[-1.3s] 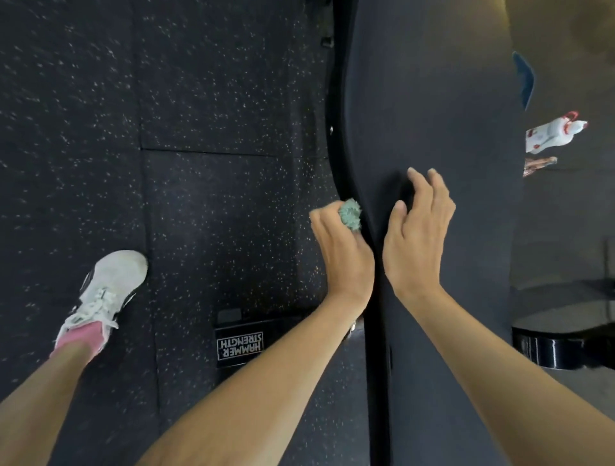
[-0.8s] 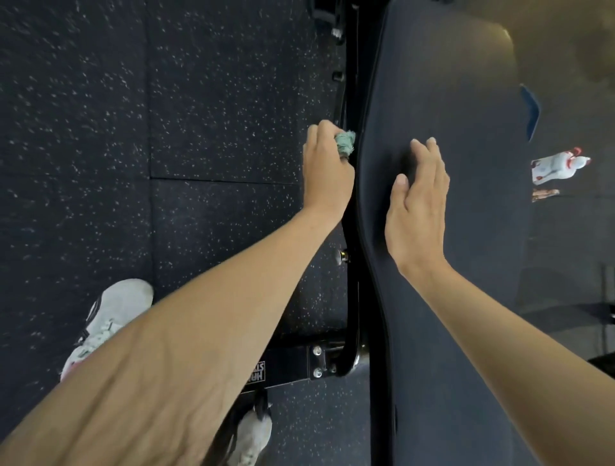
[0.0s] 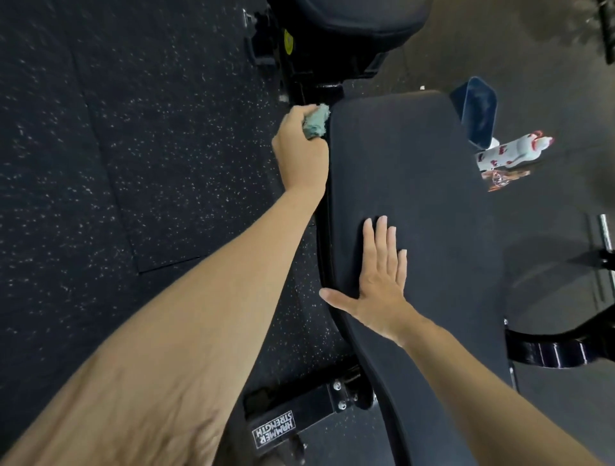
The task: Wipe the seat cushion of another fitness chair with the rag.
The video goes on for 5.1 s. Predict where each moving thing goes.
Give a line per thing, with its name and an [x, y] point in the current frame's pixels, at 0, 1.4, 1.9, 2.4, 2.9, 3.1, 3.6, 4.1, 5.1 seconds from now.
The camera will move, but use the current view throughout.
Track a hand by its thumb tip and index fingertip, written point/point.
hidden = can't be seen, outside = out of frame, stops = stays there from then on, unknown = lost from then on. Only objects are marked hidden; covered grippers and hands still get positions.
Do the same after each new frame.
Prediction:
green rag: [316, 121] [325, 361] [318, 288] [323, 294] [330, 308] [323, 291] [324, 301] [323, 316] [355, 361]
left hand: [303, 146]/[314, 111] [328, 364]/[326, 346] [308, 298]/[317, 289] [311, 304]/[322, 293] [315, 318]/[327, 305] [304, 300]/[314, 288] [311, 319]/[323, 292] [312, 330]/[323, 308] [339, 373]/[353, 352]
right hand: [318, 289]/[370, 218] [365, 333]/[390, 294] [360, 330]/[386, 290] [359, 329]/[385, 289] [359, 329]/[385, 289] [358, 330]/[384, 290] [359, 329]/[385, 289] [386, 349]/[398, 309] [381, 373]/[407, 337]

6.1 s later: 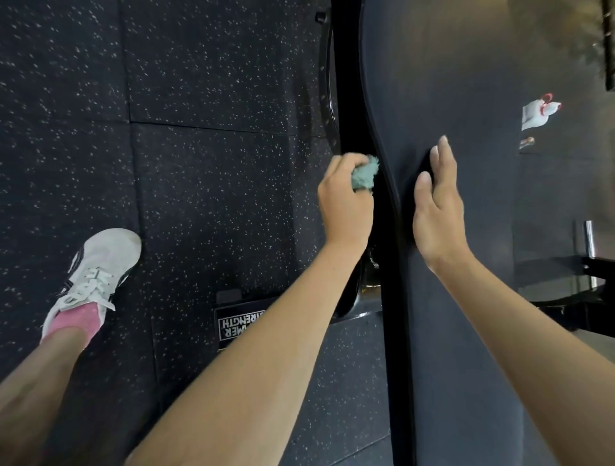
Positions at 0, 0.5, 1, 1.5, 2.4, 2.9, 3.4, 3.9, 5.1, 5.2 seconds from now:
green rag: [365, 174] [361, 239] [384, 229] [345, 68] [345, 11] outside outside outside outside hidden
left hand: [350, 193]/[365, 166] [347, 250]/[367, 227] [362, 248]/[385, 219] [333, 82]/[346, 46] [333, 20]/outside outside outside outside outside unknown
right hand: [426, 175]/[444, 139] [428, 238]/[441, 201] [433, 237]/[436, 202] [405, 101]/[413, 64] [368, 2]/outside outside outside outside outside outside

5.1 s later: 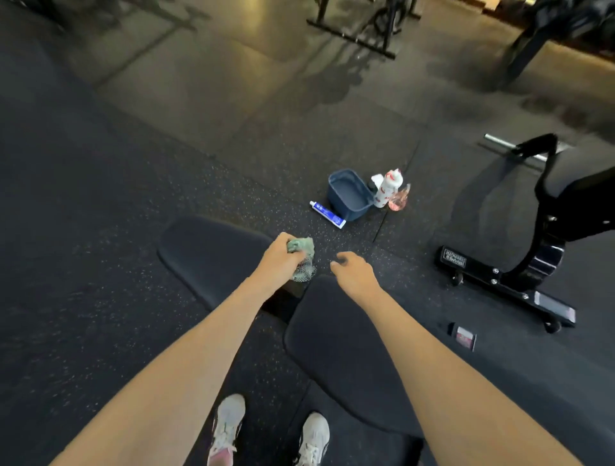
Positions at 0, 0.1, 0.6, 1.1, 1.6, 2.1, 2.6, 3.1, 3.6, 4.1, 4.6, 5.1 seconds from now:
green rag: [303, 258] [308, 232] [161, 119] outside outside outside outside outside outside outside [401, 34] [382, 97]
left hand: [303, 251]/[300, 250] [310, 223]/[307, 223] [159, 96]/[165, 94] outside outside outside outside outside outside outside [410, 29]/[418, 40] [391, 91]/[394, 101]
right hand: [333, 262]/[338, 253] [329, 234]/[330, 224] [176, 114]/[169, 93] outside outside outside/[201, 1] outside/[185, 4] outside outside outside [406, 29]/[411, 39] [379, 103]/[384, 110]

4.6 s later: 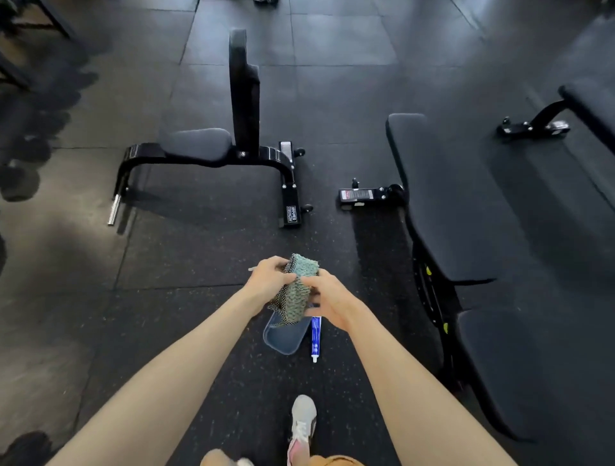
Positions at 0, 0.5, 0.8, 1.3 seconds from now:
green rag: [296, 287] [281, 307] [265, 338] [271, 354]
left hand: [295, 276]/[292, 265] [279, 296]/[282, 289] [264, 330]/[265, 326] [267, 353]/[269, 348]
right hand: [301, 280]/[298, 272] [287, 306]/[289, 298] [272, 337]/[278, 332] [274, 359]/[277, 354]

